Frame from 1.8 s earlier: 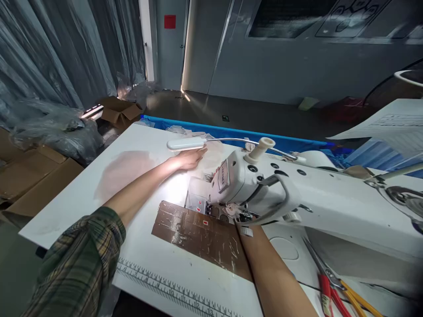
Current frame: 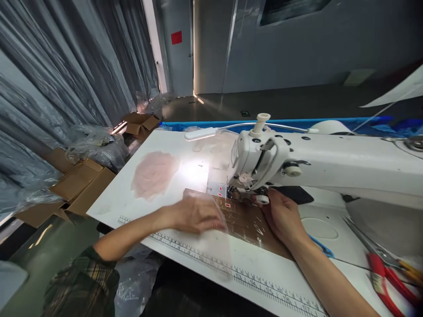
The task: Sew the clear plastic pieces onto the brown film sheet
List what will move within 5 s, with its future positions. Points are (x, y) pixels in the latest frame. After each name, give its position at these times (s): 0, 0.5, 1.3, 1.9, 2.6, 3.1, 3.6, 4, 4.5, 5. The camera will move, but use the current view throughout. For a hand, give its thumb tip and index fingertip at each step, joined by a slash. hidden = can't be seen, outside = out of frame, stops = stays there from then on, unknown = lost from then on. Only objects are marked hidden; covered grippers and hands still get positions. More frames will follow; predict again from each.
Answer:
sheer pale pink piece: (213, 234) (204, 226) (206, 223) (211, 220) (216, 210) (213, 213) (213, 203) (214, 205) stops
left hand: (219, 220)/(216, 222) (194, 190)/(192, 194) (197, 181)/(198, 176) (222, 166)/(226, 166) (222, 220)/(226, 197) (225, 235)/(217, 210) (220, 215)/(216, 215) (219, 222)/(211, 217) (216, 211)/(213, 216) (215, 215)/(212, 218)
right hand: (260, 186)/(263, 194) (252, 197)/(261, 216) (228, 215)/(222, 212) (239, 201)/(236, 218) (234, 209)/(237, 215) (230, 213)/(224, 210) (242, 206)/(235, 202) (229, 209)/(221, 199) (236, 211)/(225, 201) (234, 212)/(222, 202)

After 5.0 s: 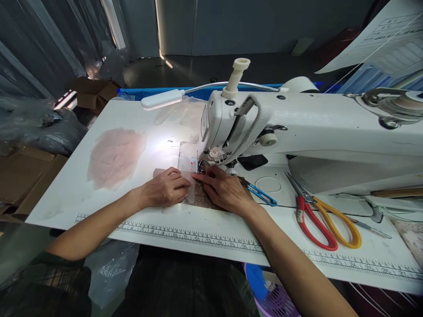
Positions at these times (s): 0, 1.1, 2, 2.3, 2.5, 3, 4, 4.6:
left hand: (186, 191)/(184, 193) (186, 191)/(182, 193) (185, 175)/(185, 174) (187, 180)/(188, 171) (187, 181)/(188, 170) (189, 182)/(191, 170) (194, 180)/(197, 166) (196, 179)/(197, 167)
right hand: (204, 183)/(193, 175) (208, 181)/(196, 174) (203, 191)/(193, 186) (202, 191)/(192, 186) (203, 192)/(192, 186) (202, 192)/(192, 186) (205, 189)/(196, 183) (205, 188)/(196, 183)

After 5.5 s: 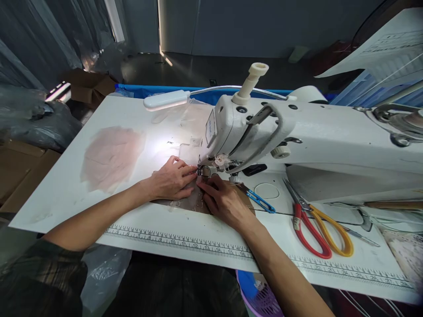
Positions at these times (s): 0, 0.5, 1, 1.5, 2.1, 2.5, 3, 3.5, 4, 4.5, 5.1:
sheer pale pink piece: (188, 185) (190, 179) (189, 177) (189, 178) (188, 178) (189, 178) (190, 176) (189, 174) (189, 169) (188, 159) (186, 153)
left hand: (194, 187)/(196, 176) (195, 179)/(195, 168) (187, 192)/(194, 189) (194, 187)/(192, 189) (189, 196)/(187, 196) (189, 198)/(185, 196) (192, 196)/(190, 190) (193, 191)/(193, 181) (195, 188)/(194, 175) (196, 186)/(195, 174) (191, 174)/(196, 166)
right hand: (206, 191)/(197, 183) (211, 185)/(202, 173) (215, 178)/(209, 176) (209, 180)/(203, 177) (205, 184)/(198, 177) (206, 189)/(197, 181) (206, 187)/(197, 177) (207, 189)/(198, 179) (206, 188)/(199, 177) (216, 172)/(213, 180) (216, 176)/(215, 176)

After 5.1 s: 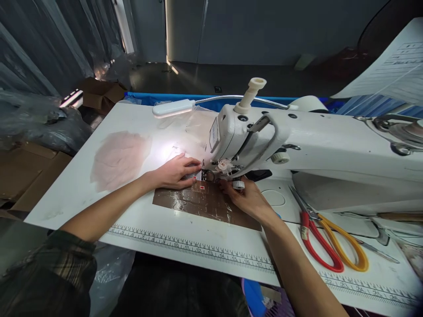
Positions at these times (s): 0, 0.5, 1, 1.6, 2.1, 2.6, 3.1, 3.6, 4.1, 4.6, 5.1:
sheer pale pink piece: (191, 158) (183, 144) hidden hidden hidden hidden hidden hidden hidden hidden hidden
sheer pale pink piece: hidden hidden hidden (124, 160) (123, 157) (126, 152) (184, 190) (183, 204) (201, 225) (187, 209) (187, 205)
left hand: (195, 179)/(201, 171) (186, 152)/(178, 151) (149, 159)/(153, 146) (121, 157)/(118, 156) (114, 151)/(113, 143) (128, 133)/(127, 143) (194, 193)/(189, 176) (192, 212)/(185, 200) (197, 208)/(203, 180) (190, 192)/(195, 178) (190, 194)/(185, 168)
right hand: (220, 181)/(219, 182) (221, 182)/(220, 183) (215, 183)/(214, 180) (216, 179)/(214, 180) (217, 178)/(215, 184) (217, 177)/(212, 176) (213, 181)/(214, 191) (206, 190)/(201, 189) (217, 207)/(207, 196) (204, 201)/(197, 188) (196, 198)/(195, 181)

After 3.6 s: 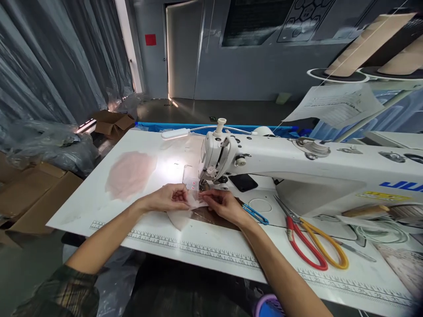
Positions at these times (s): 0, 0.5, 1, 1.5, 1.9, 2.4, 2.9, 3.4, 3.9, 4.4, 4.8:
sheer pale pink piece: (184, 208) (199, 222) (188, 210) (188, 211) (189, 230) (200, 208) (209, 204) (175, 211) (178, 208) (183, 203) (185, 202)
left hand: (191, 210)/(185, 203) (195, 206)/(199, 187) (189, 193)/(193, 186) (190, 201)/(185, 180) (196, 211)/(191, 218) (180, 183)/(185, 176) (201, 213)/(206, 208) (181, 172)/(177, 181) (179, 179)/(183, 176) (198, 172)/(197, 175) (187, 213)/(197, 194)
right hand: (202, 196)/(199, 198) (210, 204)/(203, 198) (201, 202)/(195, 194) (195, 203)/(194, 191) (191, 222)/(191, 190) (210, 189)/(207, 197) (207, 197)/(210, 203) (192, 199)/(187, 202) (199, 230)/(188, 225) (202, 214)/(192, 210) (200, 220)/(188, 215)

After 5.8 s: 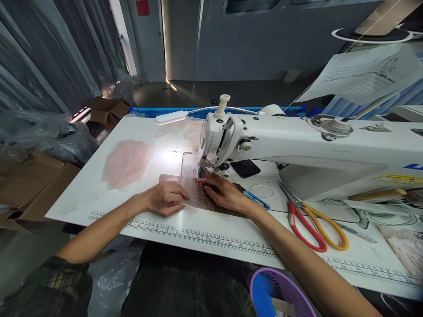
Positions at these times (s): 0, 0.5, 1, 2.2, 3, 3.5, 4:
left hand: (183, 205)/(184, 209) (185, 207)/(188, 208) (185, 209)/(188, 210) (187, 208)/(187, 207) (188, 196)/(190, 185) (190, 198)/(189, 186) (192, 192)/(192, 183)
right hand: (206, 187)/(195, 183) (203, 191)/(192, 184) (202, 193)/(192, 187) (205, 198)/(193, 192) (207, 203)/(192, 200) stops

